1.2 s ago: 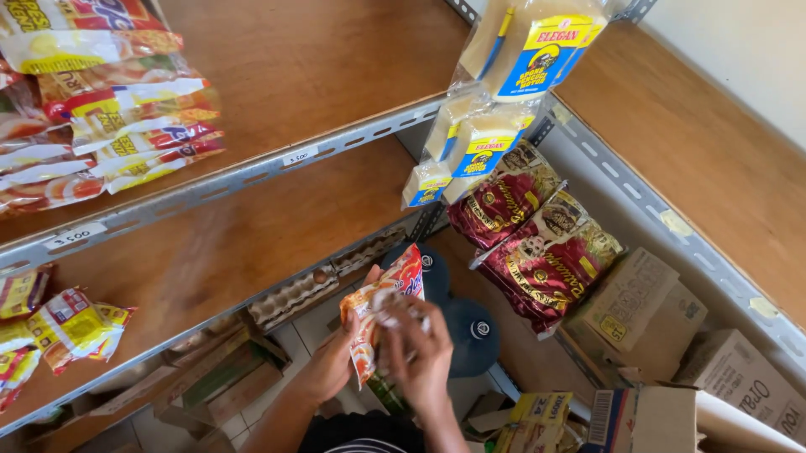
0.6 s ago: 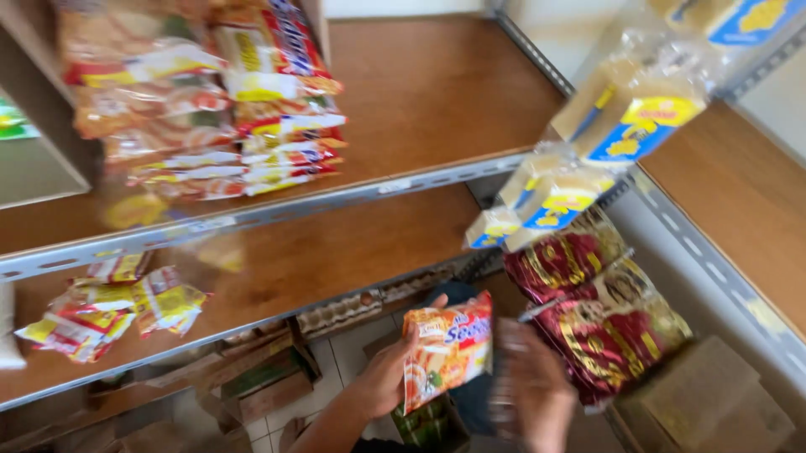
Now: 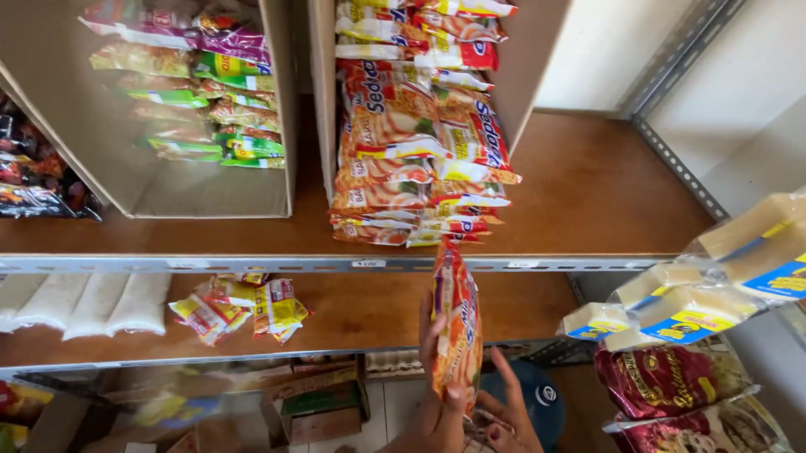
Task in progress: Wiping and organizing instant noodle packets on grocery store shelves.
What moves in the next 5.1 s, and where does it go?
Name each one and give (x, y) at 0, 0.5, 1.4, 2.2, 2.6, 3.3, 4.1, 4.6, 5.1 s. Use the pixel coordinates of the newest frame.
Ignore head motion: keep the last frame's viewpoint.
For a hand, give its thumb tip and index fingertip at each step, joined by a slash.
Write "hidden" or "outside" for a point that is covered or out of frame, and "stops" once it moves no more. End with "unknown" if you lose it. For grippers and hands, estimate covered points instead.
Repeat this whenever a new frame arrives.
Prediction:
orange Mie Sedaap noodle packet: (456, 327) (470, 277) (443, 133) (444, 113) (440, 104) (448, 109) (472, 117) stops
checkered wiping cloth: (479, 434) (472, 394) (466, 208) (469, 163) (501, 195) (530, 361) (391, 386) (388, 399) (385, 411)
orange and yellow Mie Sedaap noodle packet: (277, 307) (277, 307) (277, 307) (277, 307) (277, 307) (277, 307) (277, 307) (287, 335) (294, 338)
left hand: (443, 376)/(441, 312) (485, 394)/(461, 293) (386, 166)/(397, 124) (379, 178)/(387, 120) (462, 171)/(484, 104) (460, 157)/(480, 125) (345, 350)/(327, 323) (287, 337)/(284, 320) (293, 329)/(293, 318)
right hand: (482, 423)/(495, 354) (457, 369)/(493, 309) (472, 161)/(479, 127) (463, 133)/(475, 112) (493, 161)/(501, 123) (557, 335)/(542, 316) (411, 373)/(397, 366) unknown

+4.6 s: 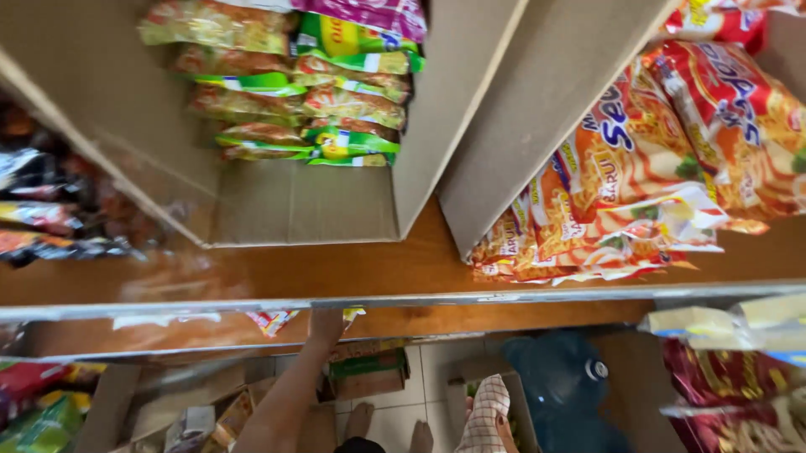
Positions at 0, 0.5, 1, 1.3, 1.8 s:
checkered wiping cloth: (479, 409) (475, 420) (453, 419) (446, 370) outside
orange and yellow Mie Sedaap noodle packet: (349, 315) (356, 317) (362, 329) (418, 355) (466, 412)
left hand: (349, 317)/(344, 296) (354, 306)/(352, 293) (349, 324)/(346, 313) (399, 355)/(401, 332) (425, 375)/(436, 370)

